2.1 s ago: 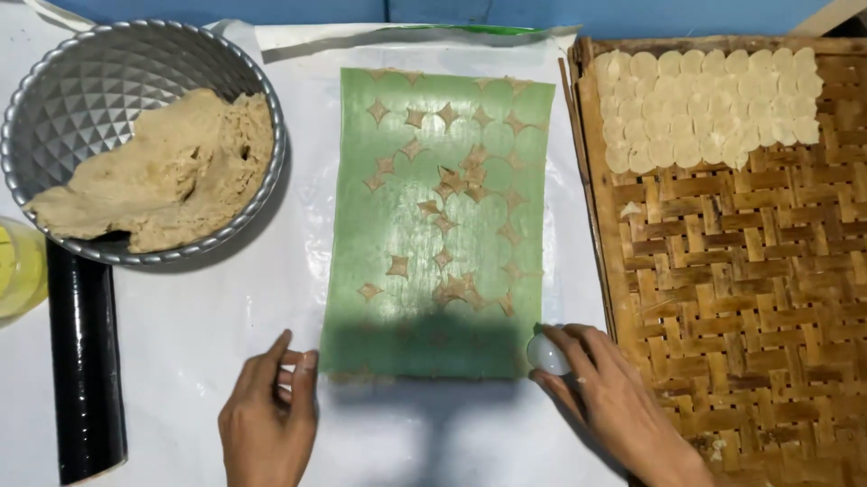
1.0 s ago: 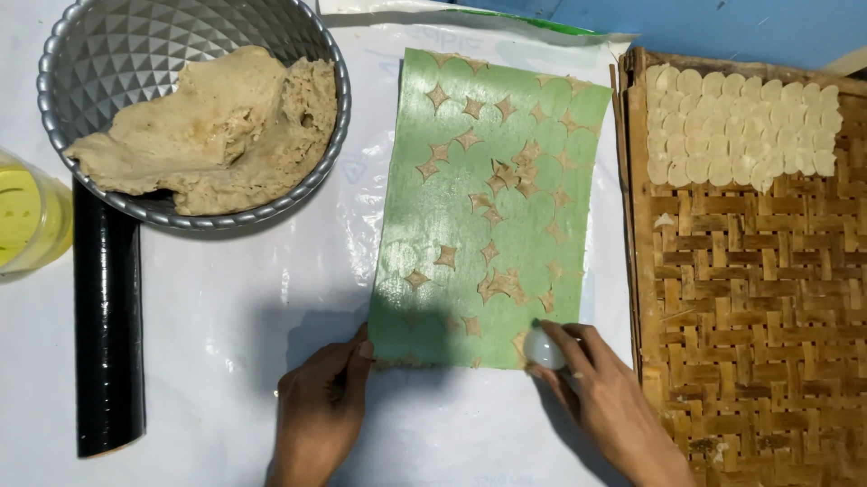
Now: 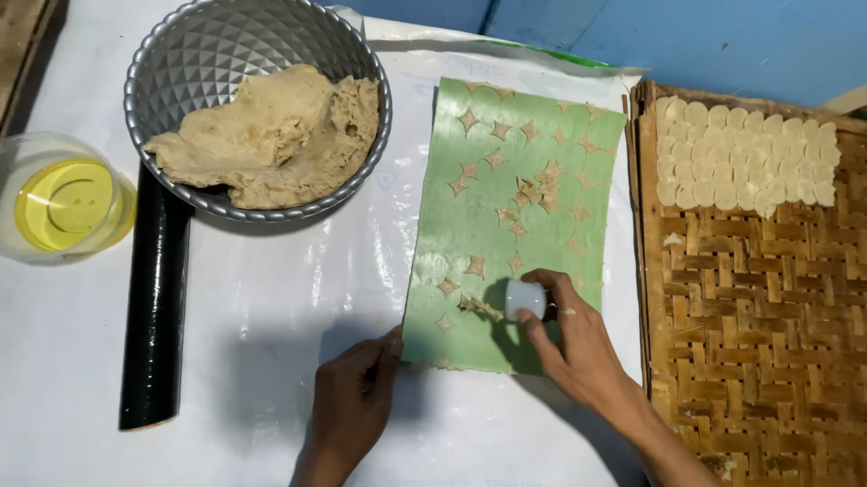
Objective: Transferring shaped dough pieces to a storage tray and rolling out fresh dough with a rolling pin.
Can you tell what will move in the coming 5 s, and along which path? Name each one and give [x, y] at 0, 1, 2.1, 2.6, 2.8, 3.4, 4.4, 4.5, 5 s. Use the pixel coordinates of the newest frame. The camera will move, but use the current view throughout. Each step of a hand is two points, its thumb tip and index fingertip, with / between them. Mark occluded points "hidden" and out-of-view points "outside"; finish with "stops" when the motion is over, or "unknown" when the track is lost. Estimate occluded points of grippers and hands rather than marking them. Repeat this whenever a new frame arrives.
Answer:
small white round cutter cap: [526, 300] [517, 330] [608, 288] [612, 279] [598, 256] [612, 217] [563, 189] [603, 167] [577, 153]
green plastic sheet: [512, 227] [514, 227] [523, 231] [507, 239] [510, 244] [499, 263] [492, 273] stops
left hand: [396, 351]/[406, 329] [417, 381]/[415, 351] [411, 348]/[381, 326] [399, 369]/[400, 342] [403, 371]/[404, 341] [385, 387]/[388, 359] [371, 391]/[373, 367] stops
right hand: [522, 312]/[529, 285] [508, 347]/[531, 309] [599, 300]/[636, 269] [599, 290]/[633, 265] [580, 264]/[610, 241] [603, 229]/[633, 201] [557, 206]/[572, 174] [595, 179]/[627, 154] [570, 170]/[595, 137]

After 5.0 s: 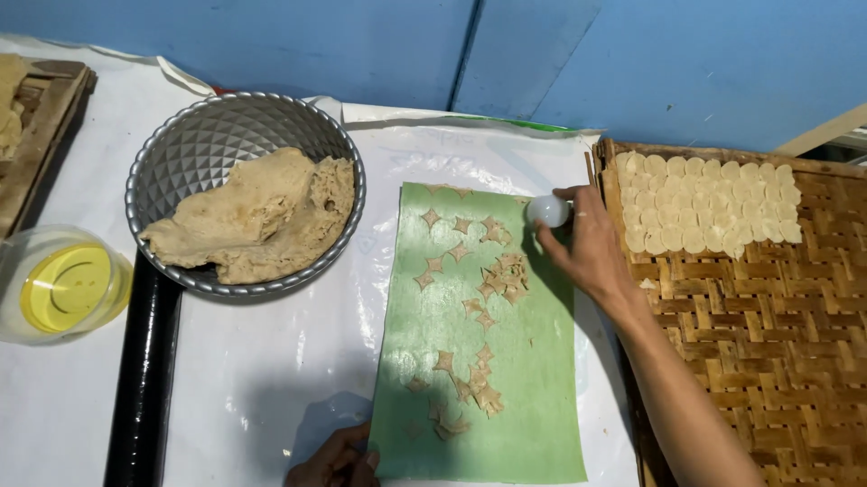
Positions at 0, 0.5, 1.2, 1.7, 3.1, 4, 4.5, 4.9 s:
small white round cutter cap: [547, 211] [593, 219] [503, 218] [470, 240] [494, 216] [456, 320] [503, 305] [474, 305]
green plastic sheet: [481, 326] [483, 331] [483, 332] [485, 334] [487, 333] [489, 335] stops
bunch of dough scraps: [490, 298] [490, 298] [490, 298] [490, 298] [490, 298] [490, 298] [483, 351] [481, 359]
right hand: [542, 226]/[561, 196] [583, 226]/[612, 210] [492, 227]/[506, 202] [469, 259]/[474, 229] [495, 234]/[504, 197] [473, 346]/[449, 306] [511, 323]/[501, 290] [481, 322]/[468, 289]

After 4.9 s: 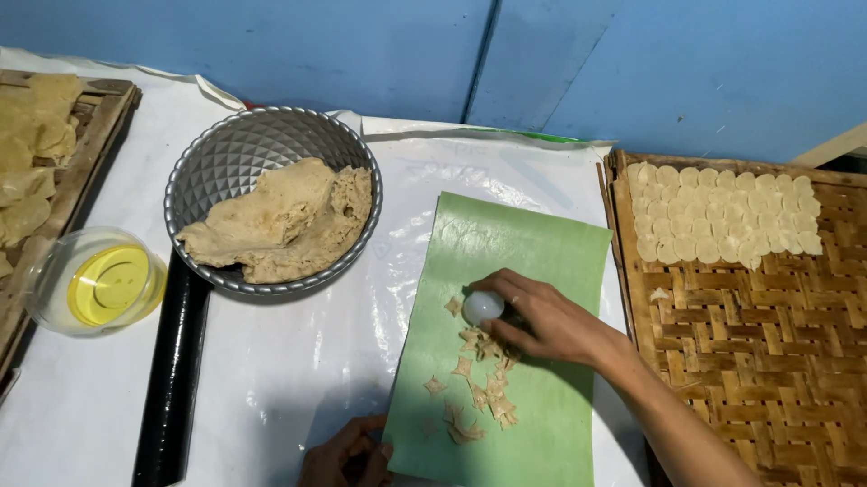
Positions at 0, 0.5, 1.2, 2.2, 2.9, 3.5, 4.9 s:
small white round cutter cap: [482, 307] [569, 272] [668, 291] stops
black rolling pin: [173, 371] [173, 371] [173, 371] [173, 371] [181, 354] [179, 376] [367, 337]
bunch of dough scraps: [488, 363] [488, 363] [490, 365] [460, 327] [483, 333] [504, 338] [506, 341]
left hand: [382, 455]/[386, 424] [379, 448]/[383, 418] [392, 445]/[398, 418] [385, 461]/[384, 428] [211, 431]/[148, 401] [261, 486]/[203, 451] [395, 475]/[351, 413]
right hand: [490, 325]/[477, 292] [569, 290]/[578, 253] [504, 344]/[508, 321] [437, 373]/[435, 320] [446, 392]/[436, 353] [520, 330]/[517, 317] [506, 372]/[502, 342]

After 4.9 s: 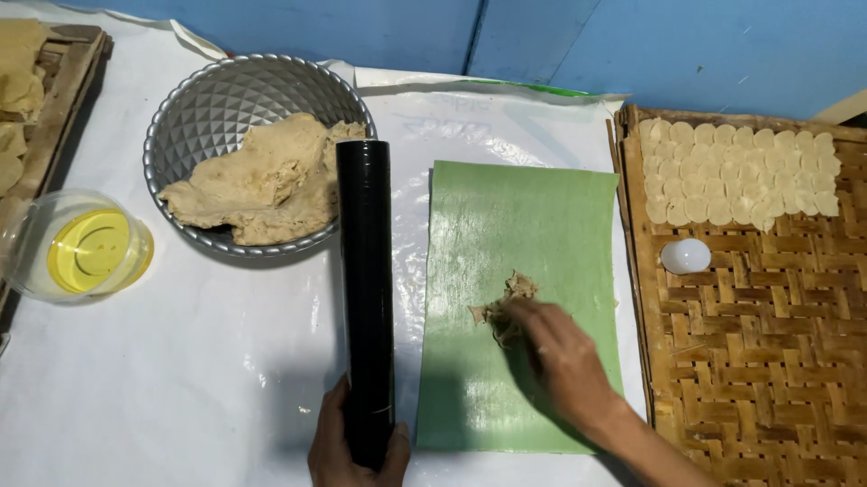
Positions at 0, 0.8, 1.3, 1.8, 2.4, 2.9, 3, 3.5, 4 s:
black rolling pin: [367, 300] [396, 326] [403, 321] [397, 322] [408, 320] stops
bunch of dough scraps: [509, 306] [473, 249] [475, 254] stops
left hand: [397, 436]/[352, 376] [410, 448]/[378, 384] [412, 443]/[382, 381] [410, 445]/[380, 381] [417, 438]/[386, 376] stops
right hand: [509, 336]/[506, 307] [482, 299]/[489, 255] [493, 300]/[485, 288] [525, 283]/[513, 257] [488, 311]/[483, 302] [475, 276]/[471, 243] [480, 265]/[473, 242] [512, 254]/[508, 246] [512, 234]/[486, 214]

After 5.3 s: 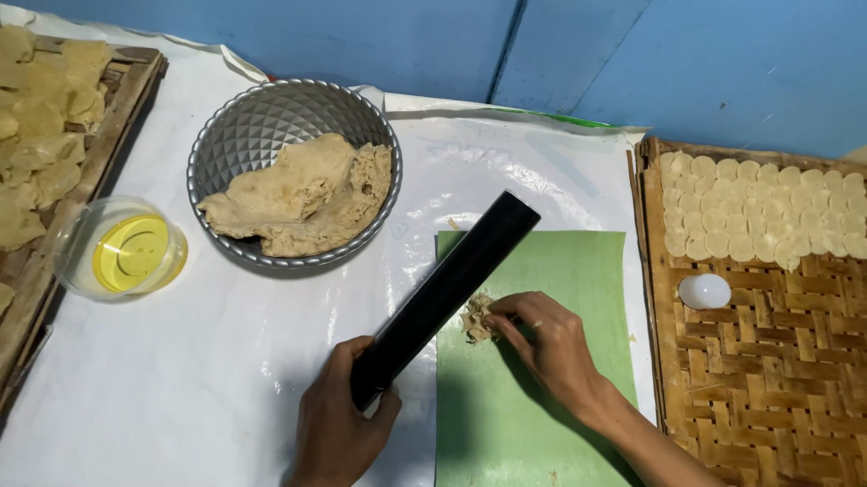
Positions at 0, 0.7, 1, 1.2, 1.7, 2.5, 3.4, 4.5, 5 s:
black rolling pin: [436, 300] [482, 311] [485, 320] [482, 319] [489, 310] [467, 380] [482, 347] [487, 305] [490, 293]
left hand: [388, 399]/[372, 348] [454, 335]/[450, 289] [436, 347]/[452, 297] [460, 347]/[441, 288] [473, 319]/[447, 255] [416, 404]/[434, 363] [431, 374]/[453, 326] [468, 318]/[451, 261] [481, 284]/[456, 227]
right hand: [489, 320]/[489, 316] [526, 311]/[537, 258] [521, 327]/[536, 273] [520, 312]/[531, 263] [530, 292]/[548, 242] [506, 321]/[495, 306] [518, 313]/[509, 303] [524, 290]/[534, 238] [527, 245]/[524, 232]

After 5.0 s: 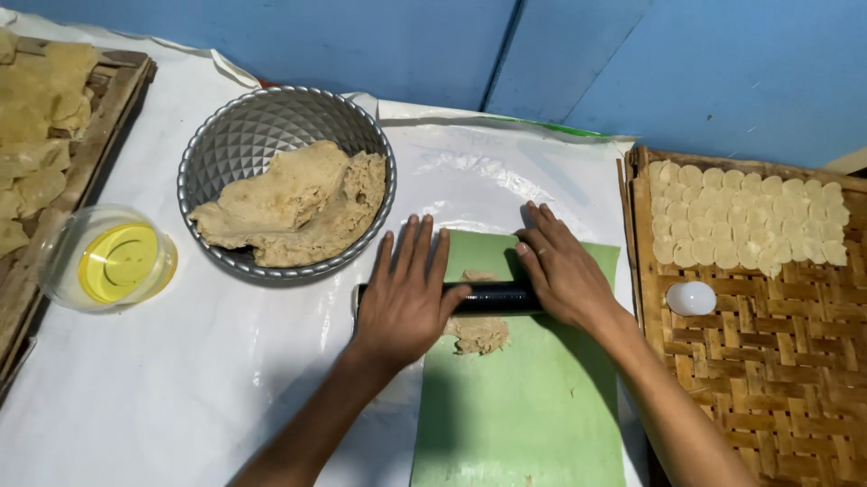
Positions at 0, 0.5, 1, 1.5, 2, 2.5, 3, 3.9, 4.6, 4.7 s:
black rolling pin: [481, 299] [485, 326] [488, 283] [493, 258] [510, 252] [488, 244] [475, 288] [485, 264] [483, 294] [484, 285]
bunch of dough scraps: [478, 326] [478, 326] [478, 326] [478, 326] [478, 326] [483, 299] [488, 308] stops
left hand: [472, 291]/[446, 232] [435, 343]/[446, 308] [468, 279]/[443, 231] [474, 202]/[447, 158] [458, 281]/[456, 235] [425, 291]/[406, 249] [429, 304]/[432, 270] [472, 266]/[446, 211] [430, 320]/[441, 273] [454, 294]/[442, 245]
right hand: [517, 249]/[514, 236] [517, 338]/[524, 298] [509, 268]/[513, 228] [532, 174]/[549, 147] [538, 241]/[541, 213] [492, 322]/[488, 307] [507, 314]/[507, 296] [512, 246]/[514, 226] [510, 308]/[518, 266] [510, 292]/[515, 246]

